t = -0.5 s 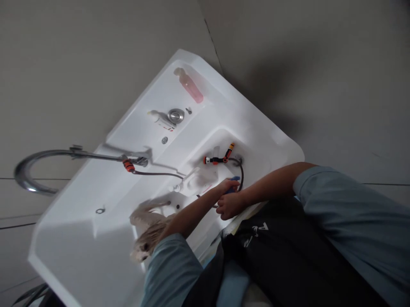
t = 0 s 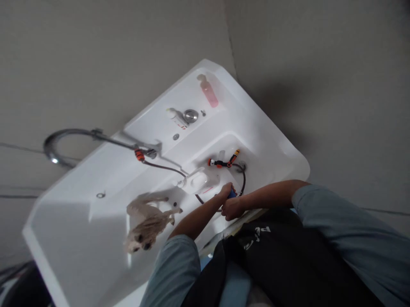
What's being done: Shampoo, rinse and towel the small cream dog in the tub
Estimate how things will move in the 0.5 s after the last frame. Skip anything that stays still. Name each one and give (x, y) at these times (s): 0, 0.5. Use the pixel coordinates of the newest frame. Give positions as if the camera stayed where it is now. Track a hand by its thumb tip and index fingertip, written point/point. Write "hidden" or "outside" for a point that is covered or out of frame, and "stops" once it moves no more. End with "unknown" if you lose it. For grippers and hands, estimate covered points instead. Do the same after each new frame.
blue cloth towel: (231, 196) (170, 215)
left hand: (235, 184)/(234, 187) (157, 213)/(172, 213)
right hand: (230, 214)/(233, 217) (202, 185)/(209, 184)

